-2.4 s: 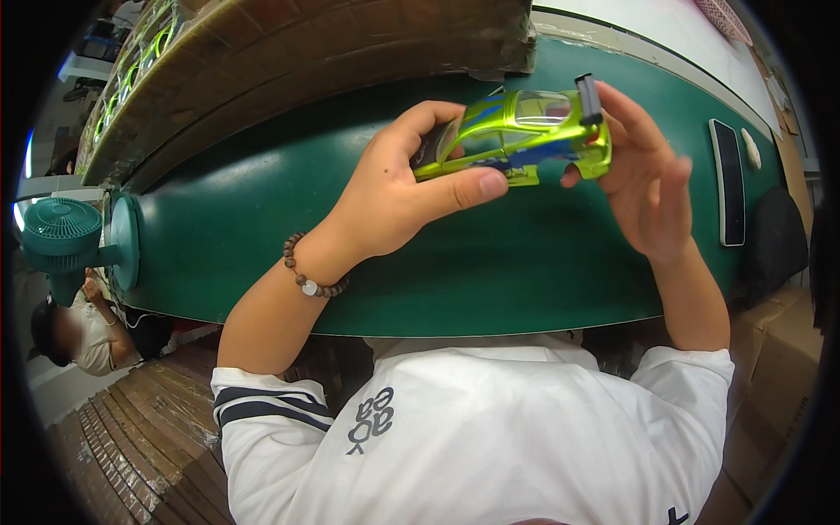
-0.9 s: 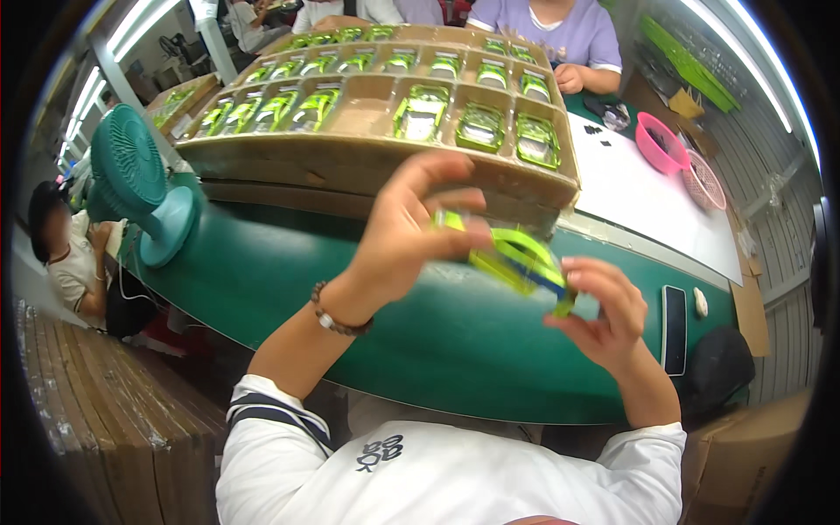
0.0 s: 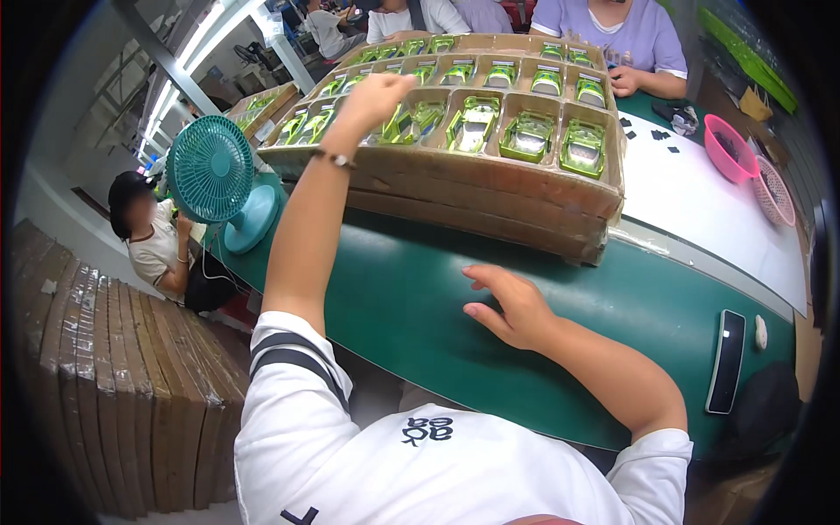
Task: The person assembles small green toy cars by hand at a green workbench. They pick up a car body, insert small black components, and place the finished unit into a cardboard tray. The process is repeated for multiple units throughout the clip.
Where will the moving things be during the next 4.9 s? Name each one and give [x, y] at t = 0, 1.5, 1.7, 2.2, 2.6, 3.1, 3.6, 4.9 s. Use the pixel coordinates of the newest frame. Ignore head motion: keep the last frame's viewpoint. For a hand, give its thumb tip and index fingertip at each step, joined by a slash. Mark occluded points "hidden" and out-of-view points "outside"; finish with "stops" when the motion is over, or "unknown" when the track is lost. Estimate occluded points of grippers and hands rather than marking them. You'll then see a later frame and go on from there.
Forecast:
green toy car body: hidden [517, 293] [520, 288] [523, 309] [524, 300] [525, 301] [556, 311] [552, 309]
small black plastic panel: hidden hidden [686, 179] [553, 333] [556, 317] [551, 321] hidden [537, 323]
left hand: [416, 84]/[404, 85] [520, 309]/[538, 276] [527, 327]/[542, 260] [537, 332]/[542, 288] [539, 341]/[542, 277] [511, 279]/[541, 272] [544, 307]/[556, 287] [544, 298]/[554, 286]
right hand: [467, 311]/[469, 273] [688, 177]/[683, 171] [690, 184]/[688, 174] [571, 317]/[568, 308] [570, 310]/[570, 305] [565, 320]/[567, 309] [561, 318]/[559, 311] [558, 311]/[558, 308]

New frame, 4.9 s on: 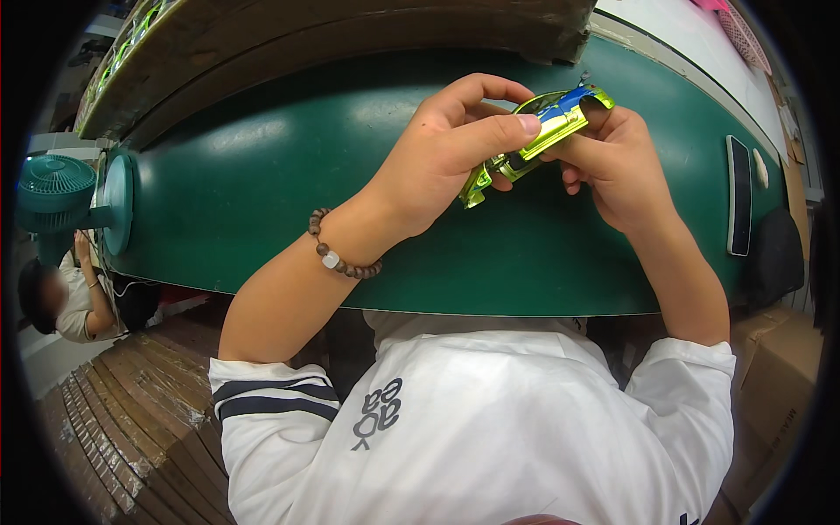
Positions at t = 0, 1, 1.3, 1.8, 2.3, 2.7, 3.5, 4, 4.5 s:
green toy car body: [541, 135] [542, 135] [514, 140] [545, 124] [535, 130] [527, 135] [531, 127] [531, 127] [533, 110]
small black plastic panel: [517, 160] [507, 161] [503, 162] [539, 148] [530, 159] [528, 162] [515, 167] [506, 171] [532, 166]
left hand: [530, 118]/[531, 99] [534, 130]/[529, 101] [498, 93]/[520, 101] [512, 175]/[519, 131] [508, 181]/[510, 171] [499, 173]/[505, 159] [494, 163]/[504, 146] [487, 179]/[497, 152] [505, 171]/[520, 150]
right hand: [549, 137]/[542, 131] [526, 143]/[537, 130] [535, 186]/[526, 172] [550, 168]/[554, 160] [556, 173]/[561, 166] [547, 169]/[559, 165] [543, 167]/[551, 150] [560, 164]/[554, 136] [574, 147]/[584, 112]

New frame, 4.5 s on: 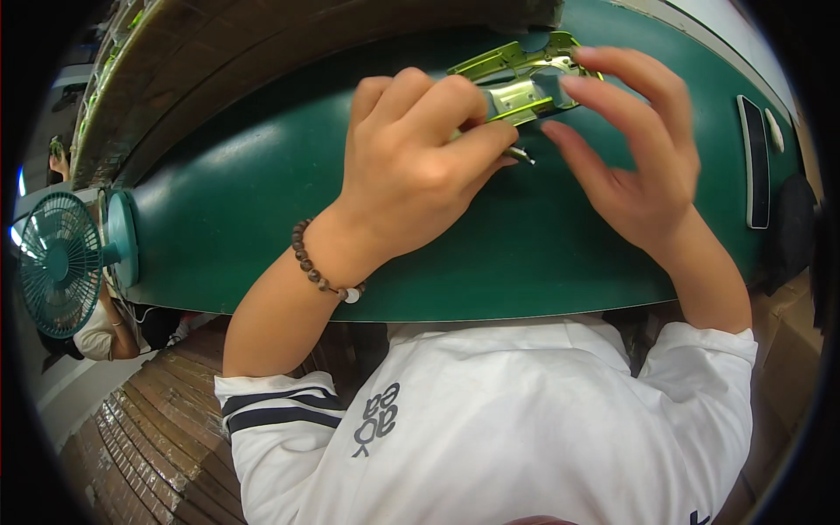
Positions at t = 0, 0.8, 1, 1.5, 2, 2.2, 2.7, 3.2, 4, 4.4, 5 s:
green toy car body: [509, 89] [558, 110] [542, 110] [510, 121] [496, 124] [537, 106] [577, 132] [566, 156] [562, 124] [566, 150] [540, 163]
small black plastic panel: [518, 152] [536, 172] [525, 191] [521, 193] [517, 195] [516, 195] [477, 147] [490, 161] [513, 186] [507, 214] hidden
left hand: [489, 160]/[501, 137] [497, 171]/[535, 146] [492, 186]/[521, 164] [512, 213]/[512, 183] [522, 222]/[507, 208] [503, 217]/[528, 176] [511, 203]/[493, 100] [509, 217]/[499, 84] [485, 146]/[373, 13] [481, 151]/outside [478, 246]/[424, 82]
right hand: [564, 126]/[567, 86] [530, 187]/[555, 178] [525, 198]/[545, 191] [514, 204]/[538, 205] [513, 218]/[533, 218] [531, 205]/[551, 205] [599, 188]/[686, 115] [585, 141]/[585, 53] [613, 184]/[676, 163] [600, 263]/[685, 231] [641, 311]/[703, 140]

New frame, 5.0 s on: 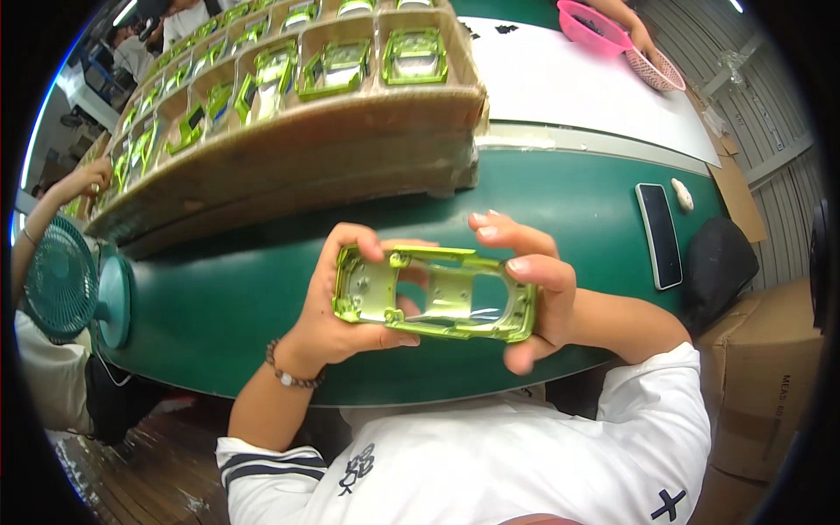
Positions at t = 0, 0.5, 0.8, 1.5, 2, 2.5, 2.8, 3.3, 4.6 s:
green toy car body: [436, 291] [417, 259] [428, 258] [426, 259] [422, 252] [428, 251] [434, 261] [435, 263] [435, 310]
small black plastic panel: hidden hidden hidden hidden hidden [485, 196] [438, 241] [435, 242] [432, 282]
left hand: [410, 342]/[377, 249] [406, 305]/[383, 232] [422, 303]/[398, 228] [416, 303]/[396, 231] [413, 296]/[391, 225] [434, 292]/[405, 217] [442, 303]/[421, 230] [447, 305]/[425, 236] [420, 290]/[421, 272]
right hand: [513, 364]/[520, 259] [456, 32]/[453, 26] [446, 43]/[446, 41] [439, 56]/[441, 57] [456, 91]/[452, 90] [500, 204]/[491, 181] [460, 246]/[457, 234] [458, 246]/[455, 236] [442, 280]/[456, 265]

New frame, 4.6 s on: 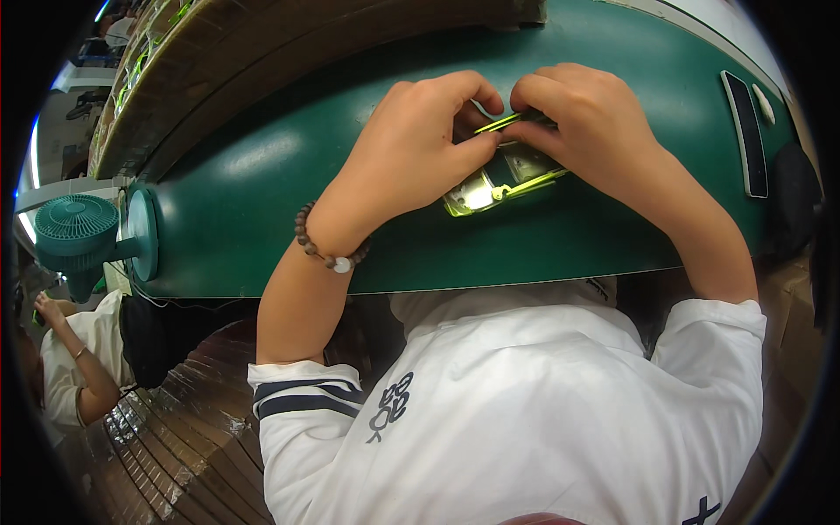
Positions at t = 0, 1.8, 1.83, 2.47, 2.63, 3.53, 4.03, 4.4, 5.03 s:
green toy car body: [509, 164] [520, 166] [516, 160] [513, 76] [511, 84] [494, 87] [526, 93] [514, 91] [519, 108]
small black plastic panel: [505, 129] [528, 178] [528, 174] hidden hidden hidden hidden hidden hidden
left hand: [491, 136]/[490, 115] [502, 173]/[509, 150] [502, 171]/[508, 152] [525, 146]/[528, 126] [529, 160]/[526, 133] [513, 162]/[493, 168] [492, 158]/[499, 135] [498, 158]/[495, 145] [506, 183]/[520, 84]
right hand: [518, 128]/[535, 108] [559, 136]/[556, 116] [563, 133]/[560, 116] [523, 162]/[554, 143] [527, 161]/[557, 157] [514, 168]/[524, 173] [530, 165]/[549, 160] [533, 162]/[553, 159] [535, 179]/[550, 163]

